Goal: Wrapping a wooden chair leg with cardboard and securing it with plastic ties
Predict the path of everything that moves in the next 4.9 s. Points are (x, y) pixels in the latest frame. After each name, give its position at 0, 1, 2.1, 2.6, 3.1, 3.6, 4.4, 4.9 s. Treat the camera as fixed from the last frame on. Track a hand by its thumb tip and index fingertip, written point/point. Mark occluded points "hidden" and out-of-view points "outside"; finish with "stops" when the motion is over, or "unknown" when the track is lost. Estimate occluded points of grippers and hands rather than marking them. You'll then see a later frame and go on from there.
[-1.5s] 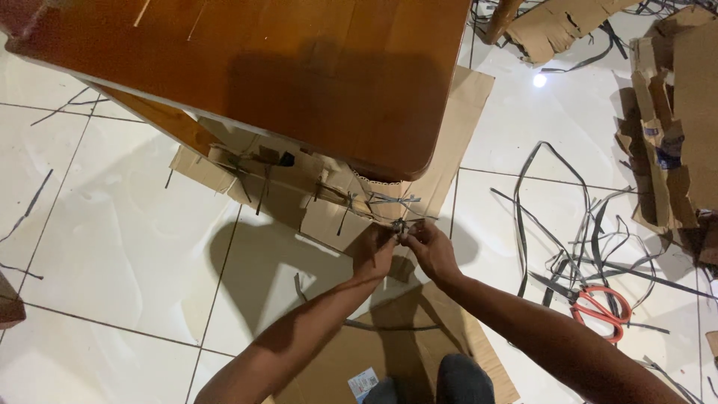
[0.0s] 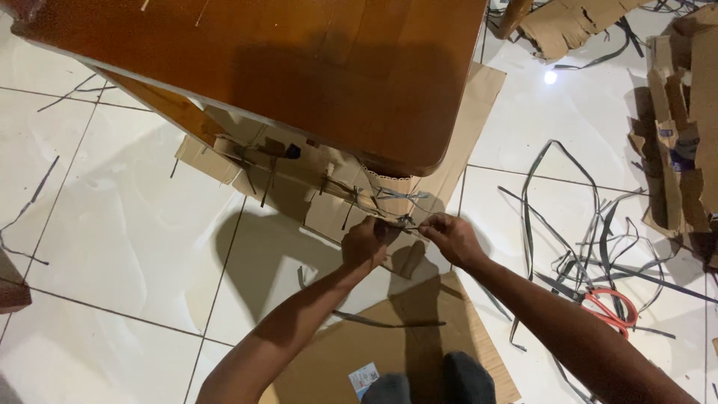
red-handled scissors: (595, 304) (595, 304) (595, 304) (600, 303) (591, 305) (618, 304) (461, 273) (443, 267)
black plastic tie strip: (408, 228) (409, 238) (431, 290) (421, 306) (419, 313) (399, 312) (375, 308) (374, 313)
left hand: (382, 241)/(376, 229) (409, 222)/(408, 232) (407, 246)/(406, 249) (406, 245)/(403, 250) (411, 247)/(411, 252) (405, 240)/(405, 244) (396, 246)/(398, 243) (398, 252)/(400, 258)
right hand: (418, 229)/(420, 227) (419, 249)/(416, 248) (490, 287)/(487, 284) (599, 328)/(604, 304) (583, 329)/(595, 311) (602, 310)/(611, 301) (464, 276)/(461, 274) (449, 268)/(444, 269)

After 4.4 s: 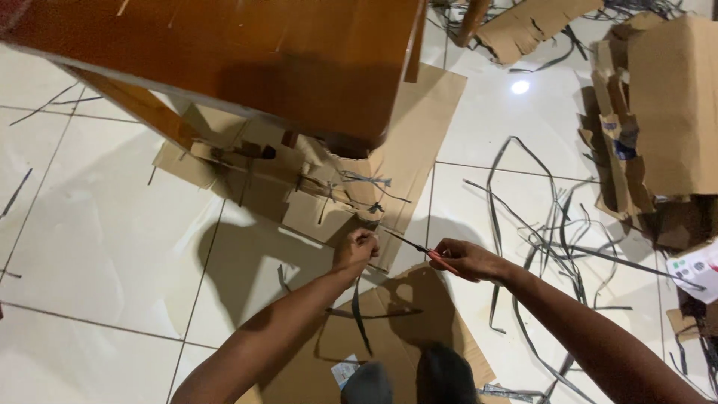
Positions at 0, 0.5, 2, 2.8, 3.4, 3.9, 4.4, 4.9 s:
red-handled scissors: (430, 254) (413, 250) (405, 249) (411, 255) (438, 282) (461, 268) stops
black plastic tie strip: (356, 301) (354, 303) (358, 303) (361, 307) (401, 297) (414, 298) (436, 286) (418, 196)
left hand: (374, 240)/(376, 237) (375, 244)/(377, 249) (374, 243)/(374, 260) (376, 247)/(378, 255) (386, 251)/(384, 248) (390, 253)/(390, 249) (405, 251)/(406, 246) (364, 210)/(359, 217)
right hand: (436, 260)/(433, 260) (422, 255)/(418, 257) (416, 256)/(413, 259) (425, 262)/(421, 263) (452, 287)/(445, 271) (469, 278)/(470, 272) (416, 267)/(412, 254) (419, 191)/(423, 215)

